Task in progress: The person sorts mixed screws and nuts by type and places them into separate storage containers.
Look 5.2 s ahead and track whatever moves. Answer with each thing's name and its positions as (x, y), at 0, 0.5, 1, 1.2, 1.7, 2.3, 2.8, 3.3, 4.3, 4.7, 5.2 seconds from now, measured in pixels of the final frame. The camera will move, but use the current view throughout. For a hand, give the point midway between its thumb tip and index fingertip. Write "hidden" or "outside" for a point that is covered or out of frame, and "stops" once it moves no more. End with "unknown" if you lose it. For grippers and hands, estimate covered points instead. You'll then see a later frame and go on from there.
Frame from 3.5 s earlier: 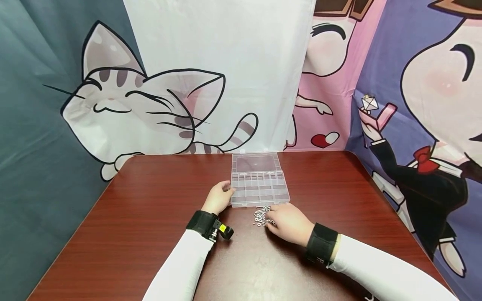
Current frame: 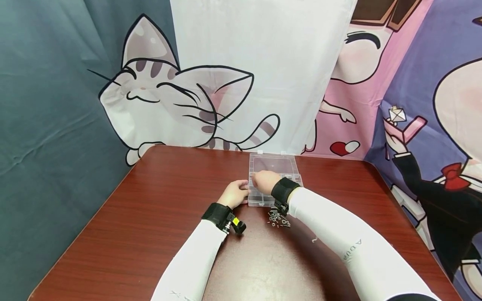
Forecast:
small silver screw: hidden hidden hidden hidden hidden hidden hidden hidden hidden (274, 195) (267, 181)
right hand: (251, 187) (253, 186) (278, 191) (282, 198) (279, 212) (277, 212) (276, 213) (275, 214) (274, 213) (272, 201) (263, 186)

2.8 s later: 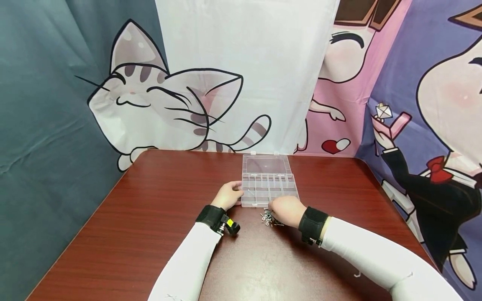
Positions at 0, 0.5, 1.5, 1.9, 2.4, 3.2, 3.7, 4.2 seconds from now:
small silver screw: hidden hidden hidden (266, 195) (259, 181) (249, 185) (247, 186) hidden
right hand: (268, 212) (267, 213) (267, 213) (264, 201) (255, 186) (246, 186) (244, 188) (248, 185)

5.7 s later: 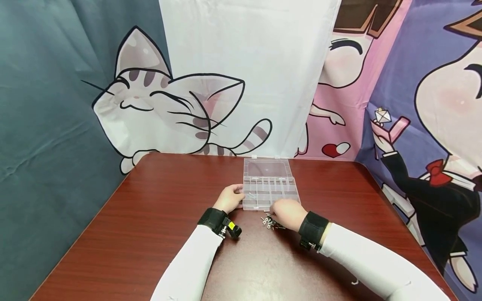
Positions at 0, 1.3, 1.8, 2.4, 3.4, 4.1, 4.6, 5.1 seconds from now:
small silver screw: hidden (270, 193) (257, 189) (250, 188) (248, 189) hidden hidden hidden
right hand: (269, 217) (262, 194) (252, 192) (248, 189) (244, 189) (255, 191) (264, 202) (265, 213)

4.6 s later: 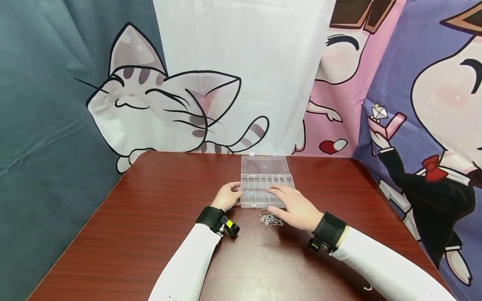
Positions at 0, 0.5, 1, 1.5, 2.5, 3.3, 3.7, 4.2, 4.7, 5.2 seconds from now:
right hand: (261, 200) (263, 210) (261, 214) (264, 215) (246, 187) (244, 188) (241, 190) (260, 194) (266, 203) (261, 211)

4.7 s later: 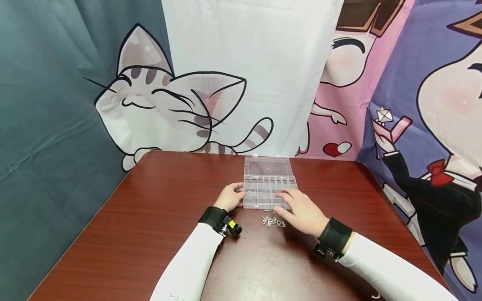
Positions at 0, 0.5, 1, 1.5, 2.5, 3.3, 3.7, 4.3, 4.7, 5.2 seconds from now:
small silver screw: (267, 211) (267, 211) (266, 211) (265, 210) (266, 196) (248, 182) (248, 185) hidden hidden hidden
right hand: (269, 203) (264, 212) (264, 215) (263, 216) (260, 198) (244, 182) (245, 186) (241, 186) (253, 185) (276, 199)

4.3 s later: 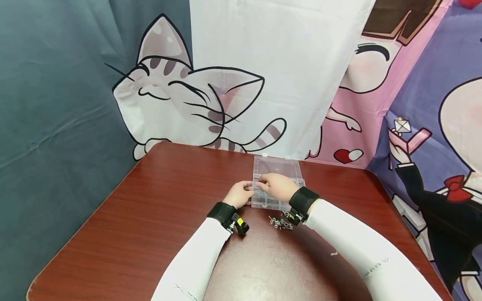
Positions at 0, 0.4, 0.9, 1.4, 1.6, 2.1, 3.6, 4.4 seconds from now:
small silver screw: hidden hidden hidden hidden hidden (290, 223) (287, 213) (271, 192)
right hand: (252, 185) (265, 185) (287, 200) (286, 220) (286, 226) (289, 229) (284, 218) (263, 193)

